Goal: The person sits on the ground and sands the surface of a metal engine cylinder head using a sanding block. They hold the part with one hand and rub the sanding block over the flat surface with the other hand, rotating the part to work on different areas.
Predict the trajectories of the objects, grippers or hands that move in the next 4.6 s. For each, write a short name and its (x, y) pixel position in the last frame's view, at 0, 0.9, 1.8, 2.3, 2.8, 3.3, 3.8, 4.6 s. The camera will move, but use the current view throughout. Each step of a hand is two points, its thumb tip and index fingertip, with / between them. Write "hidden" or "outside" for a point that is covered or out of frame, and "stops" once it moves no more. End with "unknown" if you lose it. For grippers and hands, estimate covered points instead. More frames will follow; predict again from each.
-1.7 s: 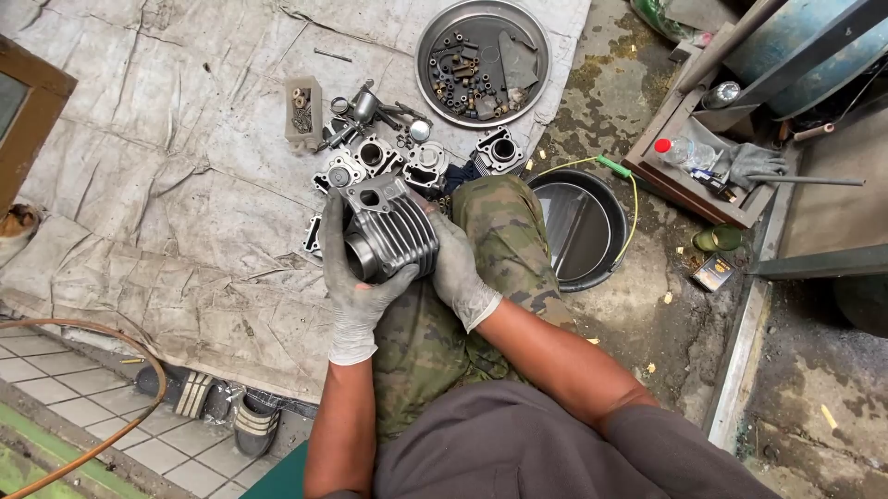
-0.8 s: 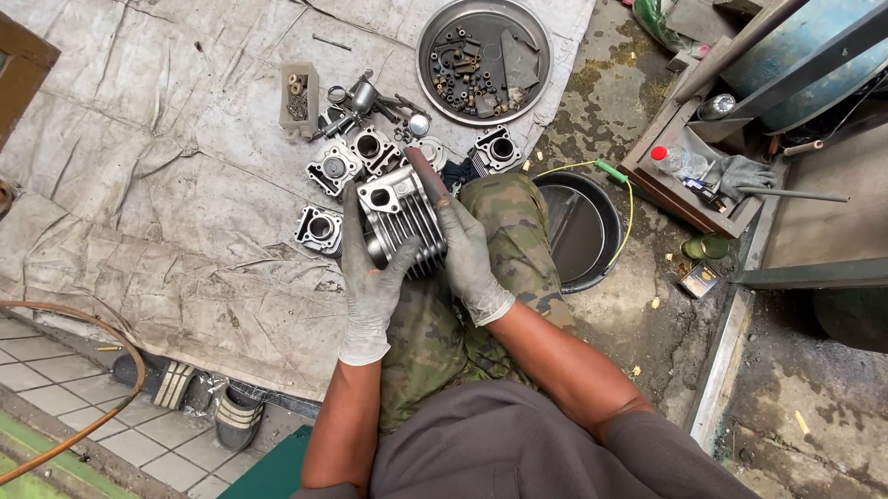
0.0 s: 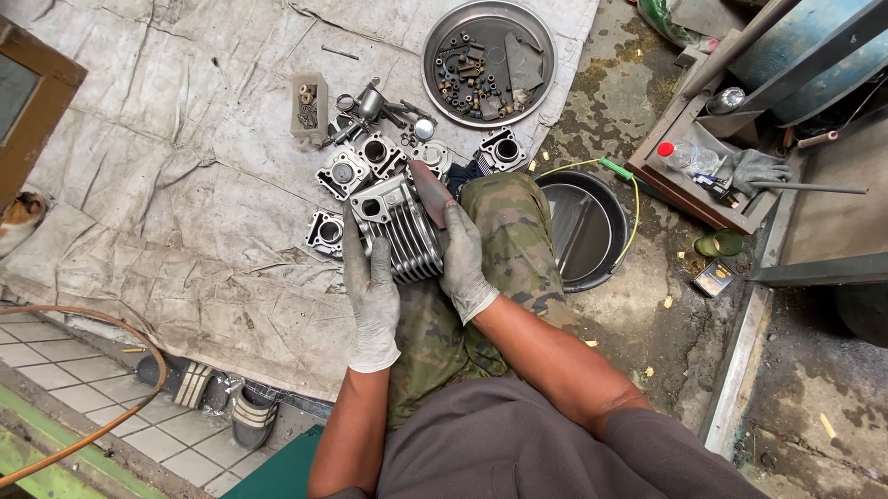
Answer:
finned silver engine cylinder: (398, 230) (388, 228) (376, 230) stops
reddish sanding block: (430, 193) (399, 177) (402, 161) (391, 182) (395, 184) (387, 192) (400, 214) (398, 213)
left hand: (382, 235)/(349, 204) (354, 248)/(327, 213) (384, 258)/(326, 213) (374, 241)/(317, 206) (429, 291)/(325, 209) (380, 241)/(363, 216) (380, 234)/(362, 200) (415, 269)/(347, 217)
right hand: (447, 190)/(428, 177) (400, 187)/(380, 158) (422, 196)/(413, 171) (394, 195)/(379, 157) (403, 197)/(382, 157) (392, 212)/(371, 177) (387, 275)/(397, 207) (393, 265)/(395, 205)

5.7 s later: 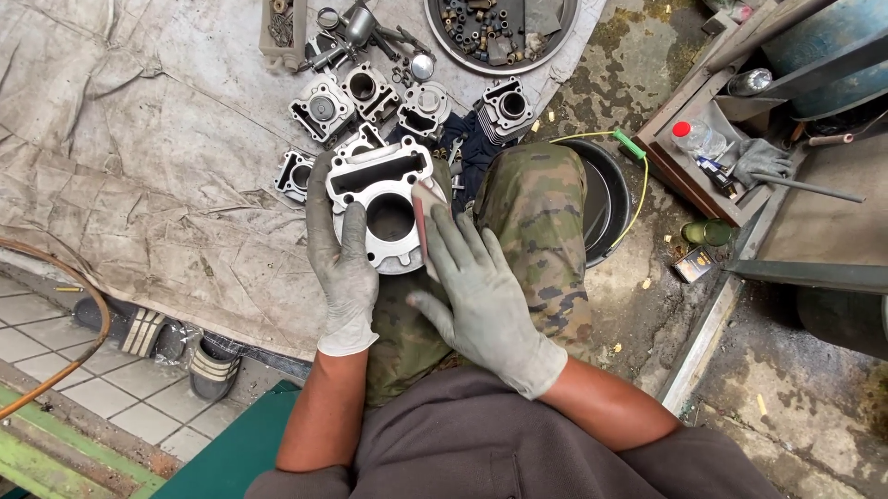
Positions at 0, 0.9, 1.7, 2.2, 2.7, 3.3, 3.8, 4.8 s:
reddish sanding block: (427, 226) (420, 191) (416, 180) (402, 233) (399, 222) (406, 247) (422, 230) (430, 190)
left hand: (357, 199)/(318, 159) (361, 202)/(351, 164) (365, 205)/(345, 163) (352, 206)/(332, 163) (349, 205)/(330, 161) (352, 204)/(334, 161) (360, 204)/(338, 159) (364, 202)/(342, 160)
right hand: (402, 305)/(423, 223) (394, 280)/(419, 184) (391, 266)/(414, 175) (398, 321)/(404, 239) (398, 308)/(399, 218) (397, 336)/(403, 246) (397, 314)/(420, 224) (396, 268)/(432, 186)

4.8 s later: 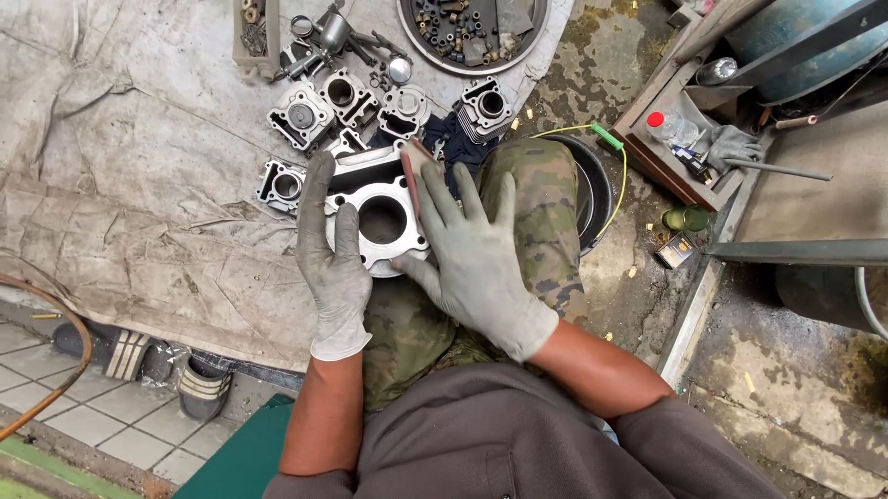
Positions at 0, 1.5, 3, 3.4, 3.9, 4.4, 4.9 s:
reddish sanding block: (416, 184) (419, 197) (413, 160) (410, 155) (404, 174) stops
right hand: (387, 264)/(418, 180) (383, 283)/(414, 194) (376, 245)/(408, 158) (376, 232)/(409, 146) (375, 255)/(402, 166) (378, 259)/(406, 171) (381, 252)/(407, 165)

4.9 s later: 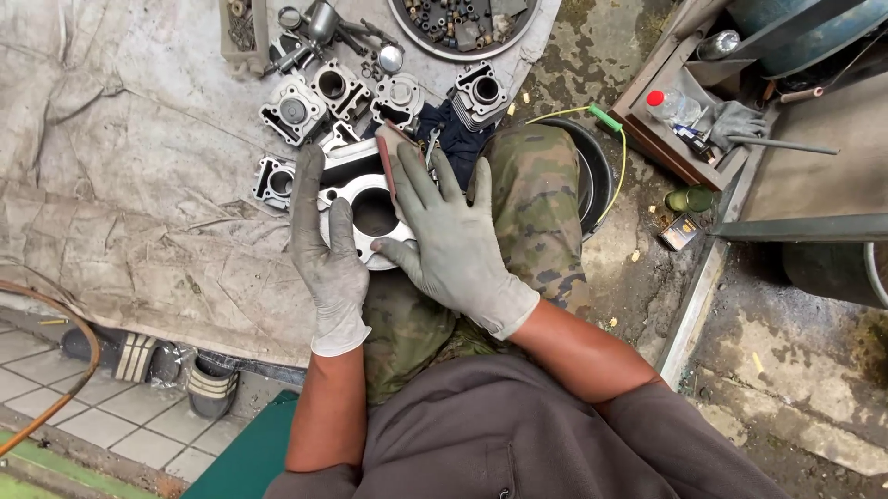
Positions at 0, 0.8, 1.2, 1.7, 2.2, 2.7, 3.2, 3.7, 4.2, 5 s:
reddish sanding block: (394, 166) (407, 235) (401, 199) (396, 178) (400, 182) (405, 175) (398, 171) (406, 171) (402, 183) (405, 229)
left hand: (342, 195)/(316, 153) (341, 198)/(314, 156) (348, 195)/(321, 156) (346, 196)/(325, 155) (349, 196)/(324, 155) (350, 192)/(329, 151) (347, 193)/(324, 154) (356, 189)/(335, 147) (347, 191)/(323, 148) (351, 192)/(328, 150)
right hand: (369, 247)/(392, 157) (391, 326)/(405, 232) (378, 285)/(398, 192) (371, 262)/(393, 169) (376, 267)/(397, 176) (381, 256)/(402, 170) (374, 252)/(396, 162) (379, 254)/(404, 163) (380, 264)/(400, 177) (386, 330)/(404, 228)

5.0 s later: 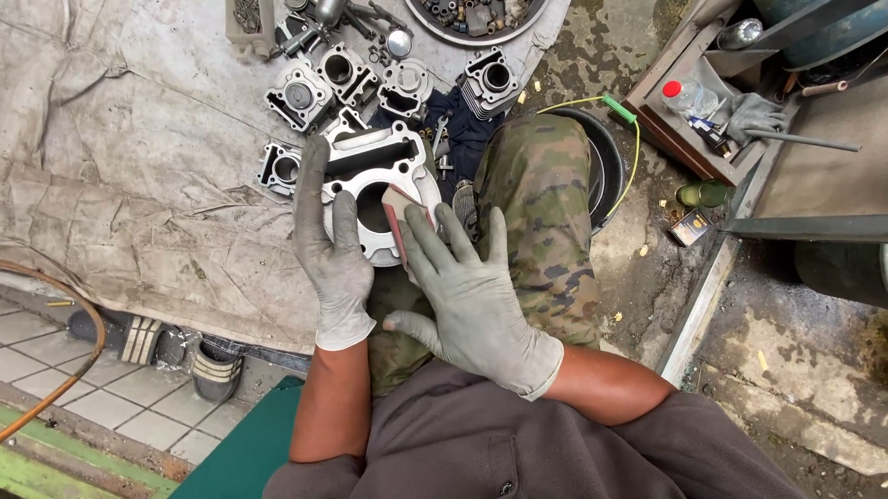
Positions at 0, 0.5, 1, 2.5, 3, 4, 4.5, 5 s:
reddish sanding block: (401, 226) (413, 215) (414, 197) (408, 193) (411, 190) (404, 180) (399, 198) (421, 192)
left hand: (346, 188)/(321, 145) (350, 191)/(324, 149) (354, 189)/(329, 144) (364, 198)/(319, 145) (371, 195)/(320, 140) stops
right hand: (382, 329)/(400, 226) (387, 314)/(411, 215) (385, 293)/(410, 196) (397, 270)/(403, 191) (395, 267)/(406, 189) (378, 260)/(400, 172) (379, 285)/(397, 190) (389, 283)/(418, 190)

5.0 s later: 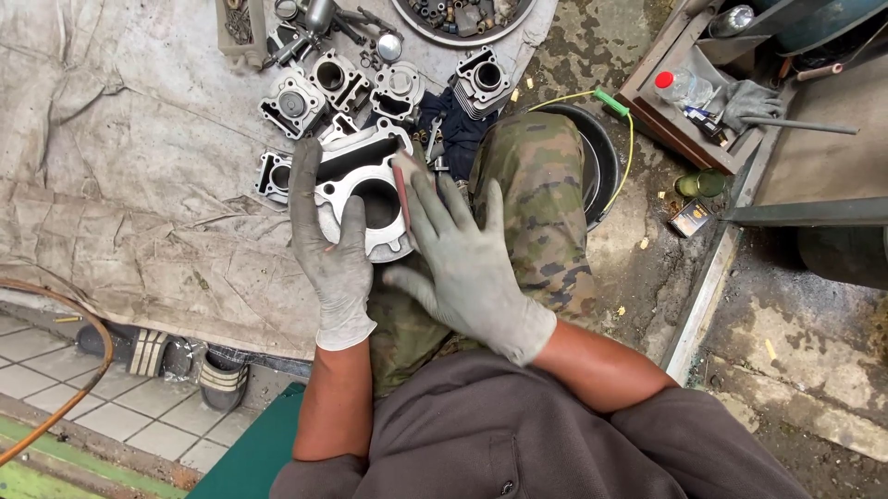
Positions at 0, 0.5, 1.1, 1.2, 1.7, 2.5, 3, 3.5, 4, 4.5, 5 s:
finned silver engine cylinder: (366, 193) (358, 194) (366, 191) (361, 196) (356, 197) (371, 195) (361, 192) (347, 197) (346, 196) (344, 204) (352, 199)
reddish sanding block: (409, 193) (412, 195) (405, 160) (407, 188) (399, 180) (405, 165) (410, 179) (398, 184) (391, 159) (345, 127) (345, 123)
left hand: (359, 192)/(311, 145) (347, 190)/(298, 143) (353, 190)/(308, 140) (350, 192)/(303, 143) (341, 191)/(292, 144) (362, 193)/(318, 141) (348, 193)/(295, 146) (328, 183)/(278, 139) (322, 196)/(271, 161) (335, 224)/(283, 211) (347, 193)/(279, 133)
right hand: (381, 284)/(406, 191) (388, 281)/(410, 189) (381, 242)/(405, 155) (385, 272)/(409, 185) (379, 273)/(400, 181) (381, 254)/(403, 165) (392, 257)/(401, 186) (397, 254)/(391, 187) (398, 215)/(388, 161) (360, 150)/(326, 114) (366, 144)/(342, 117)

